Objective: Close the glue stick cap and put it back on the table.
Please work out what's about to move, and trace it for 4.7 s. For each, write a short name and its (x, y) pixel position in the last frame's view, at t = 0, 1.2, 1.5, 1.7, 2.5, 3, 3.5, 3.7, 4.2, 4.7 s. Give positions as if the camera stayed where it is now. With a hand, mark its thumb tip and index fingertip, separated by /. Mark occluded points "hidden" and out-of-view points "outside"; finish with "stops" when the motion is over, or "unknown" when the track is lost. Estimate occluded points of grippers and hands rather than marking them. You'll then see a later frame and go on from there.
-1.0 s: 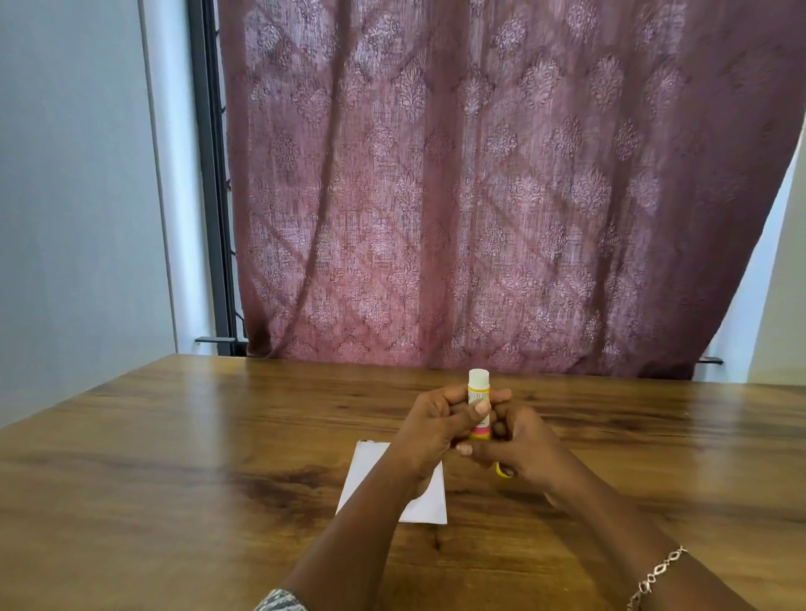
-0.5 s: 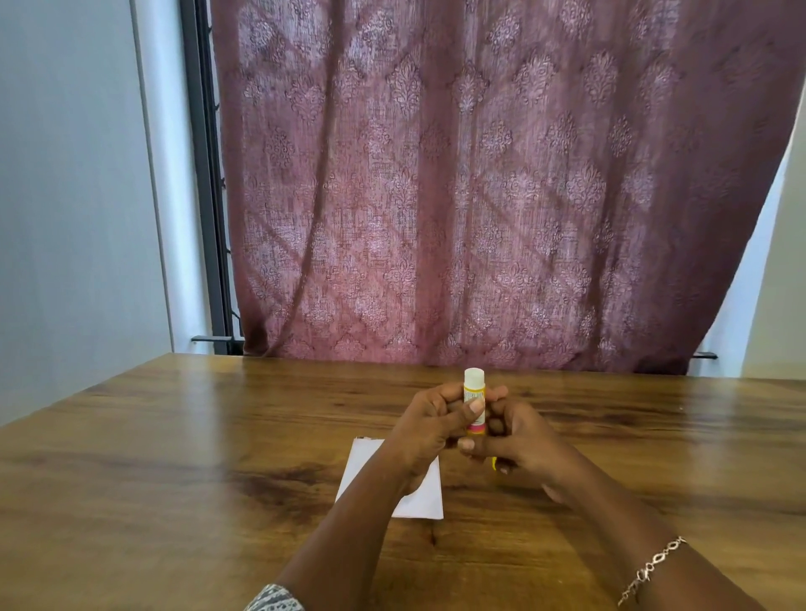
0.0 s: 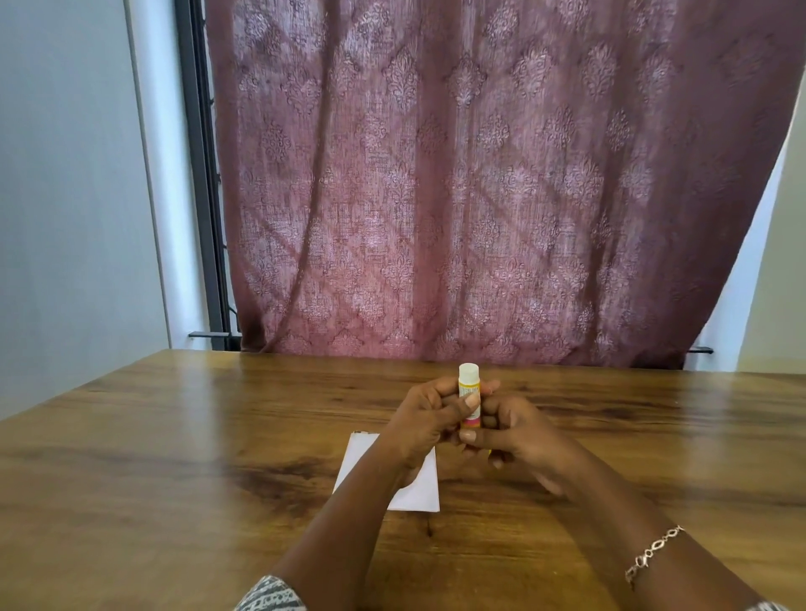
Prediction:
glue stick tube: (470, 398) (472, 414) (467, 411) (466, 411) (460, 409) (461, 437) (443, 418) (444, 425) (448, 440) (453, 501)
yellow glue stick cap: hidden hidden hidden hidden (505, 457) (497, 607) stops
left hand: (482, 394)/(500, 383) (483, 426)/(490, 407) (486, 429)/(475, 398) (484, 429)/(476, 403) (477, 426)/(462, 406) (484, 442)/(472, 424) (466, 415)/(448, 405) (465, 420)/(447, 408) (471, 438)/(450, 428) (479, 504)/(451, 500)
right hand: (451, 434)/(449, 422) (457, 460)/(457, 445) (448, 461)/(457, 442) (445, 459)/(447, 437) (507, 464)/(488, 450) (482, 446)/(463, 436) outside outside/(424, 609) outside outside

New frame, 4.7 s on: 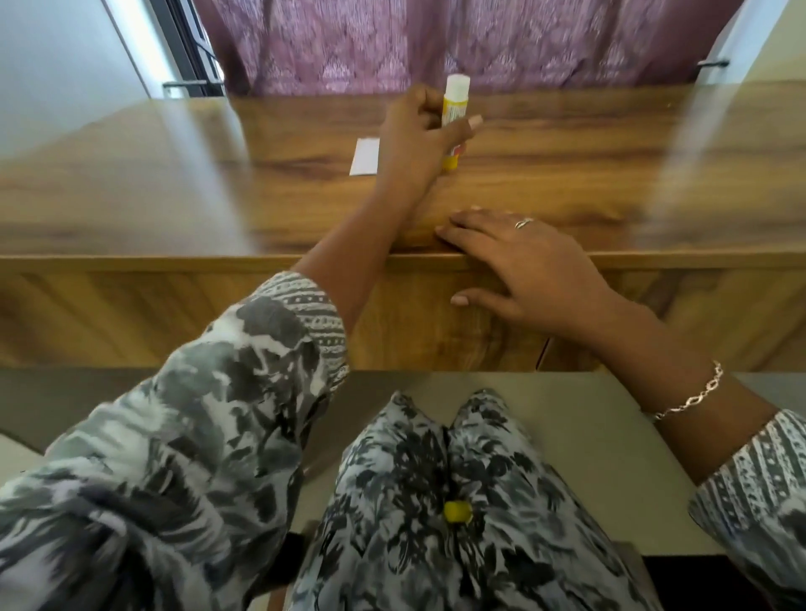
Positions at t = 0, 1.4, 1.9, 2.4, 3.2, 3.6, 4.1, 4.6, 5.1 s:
glue stick tube: (453, 122) (500, 265) (473, 117) (459, 51) (457, 87) (457, 86) (455, 89) (453, 87) (457, 66)
yellow glue stick cap: (457, 511) (484, 405) outside outside (479, 41) (481, 42) (479, 52) (477, 51) (480, 33)
left hand: (475, 125)/(452, 118) (527, 268)/(509, 252) (513, 126)/(487, 113) (480, 52)/(462, 55) (474, 84)/(470, 67) (475, 82)/(470, 72) (476, 88)/(473, 75) (474, 90)/(475, 80) (480, 70)/(479, 73)
right hand: (446, 292)/(440, 227) (466, 421)/(455, 397) (584, 74)/(557, 43) (500, 41)/(496, 1) (480, 72)/(467, 44) (471, 62)/(478, 53) (474, 75)/(470, 57) (476, 70)/(471, 53) (466, 53)/(469, 36)

